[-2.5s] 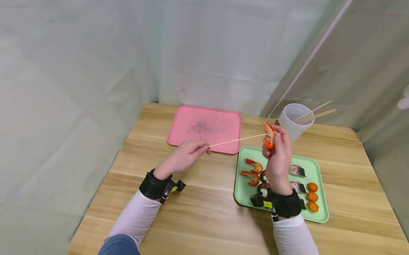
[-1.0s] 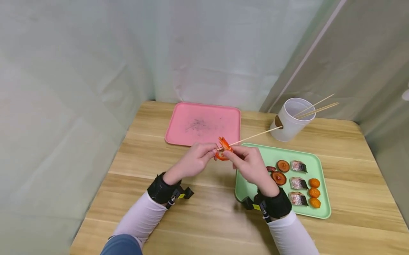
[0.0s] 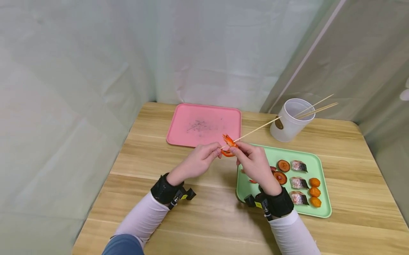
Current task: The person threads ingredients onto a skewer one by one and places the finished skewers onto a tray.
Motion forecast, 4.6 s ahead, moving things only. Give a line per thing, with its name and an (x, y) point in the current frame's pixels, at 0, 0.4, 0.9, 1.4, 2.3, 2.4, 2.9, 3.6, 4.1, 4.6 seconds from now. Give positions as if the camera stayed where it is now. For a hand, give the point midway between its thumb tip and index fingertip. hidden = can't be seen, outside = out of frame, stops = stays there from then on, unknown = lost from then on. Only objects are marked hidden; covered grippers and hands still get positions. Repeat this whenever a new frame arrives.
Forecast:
orange shrimp: (251, 179) (251, 179) (251, 179) (251, 179) (251, 179) (251, 179) (251, 173) (250, 173) (253, 168) (271, 145)
right hand: (223, 148) (223, 148) (227, 147) (239, 145) (252, 165) (249, 167) (241, 175) (237, 174) (238, 163) (262, 138)

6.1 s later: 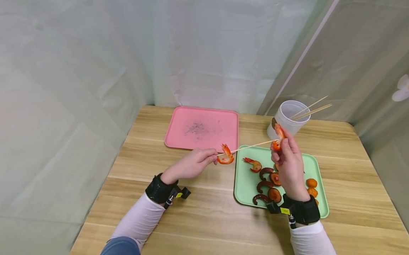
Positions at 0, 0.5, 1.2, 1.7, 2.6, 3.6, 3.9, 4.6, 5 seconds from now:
orange shrimp: hidden (278, 139) (277, 137) (275, 140) (259, 147) (251, 153) (251, 153) (248, 147) (244, 143)

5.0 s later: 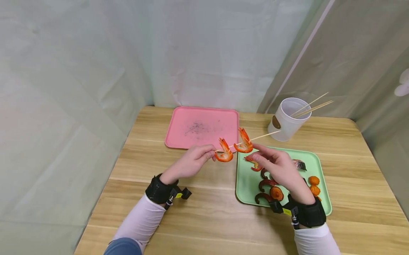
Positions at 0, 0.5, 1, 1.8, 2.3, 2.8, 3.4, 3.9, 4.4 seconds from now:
orange shrimp: (254, 164) (254, 164) (254, 162) (253, 162) (253, 163) (250, 162) (263, 141) (277, 136) (281, 137)
right hand: (245, 151) (245, 154) (245, 164) (248, 165) (246, 166) (243, 162) (257, 141) (271, 140) (274, 141)

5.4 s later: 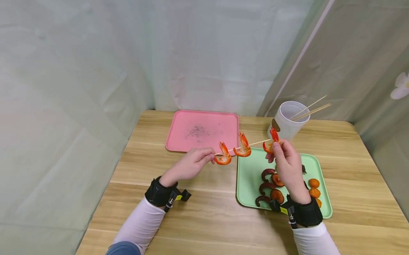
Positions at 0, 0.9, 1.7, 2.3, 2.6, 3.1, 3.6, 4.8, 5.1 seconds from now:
wooden skewer: (243, 147) (244, 151) (243, 150) (242, 148) (239, 142) (187, 123) (178, 128) stops
orange shrimp: (224, 155) (225, 158) (224, 157) (224, 155) (221, 151) (185, 134) (178, 139) stops
orange shrimp: (243, 147) (245, 151) (244, 150) (243, 148) (240, 142) (190, 120) (180, 127) stops
orange shrimp: (273, 142) (263, 149) (263, 148) (261, 147) (257, 141) (197, 111) (183, 120) stops
left hand: (208, 159) (208, 162) (209, 160) (208, 158) (204, 154) (174, 140) (168, 143) stops
right hand: (266, 146) (253, 157) (254, 157) (253, 155) (251, 150) (249, 148) (247, 150) (245, 153) (245, 154)

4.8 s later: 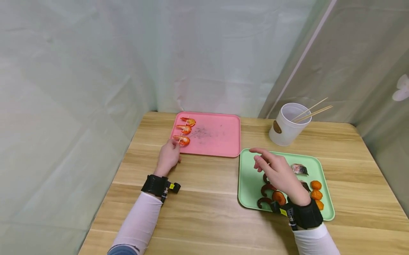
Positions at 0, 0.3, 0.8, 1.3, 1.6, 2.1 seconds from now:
left hand: (172, 144) (171, 144) (173, 146) (173, 146) (172, 147) (178, 137)
right hand: (246, 154) (246, 155) (246, 156) (246, 156) (246, 157) (257, 151)

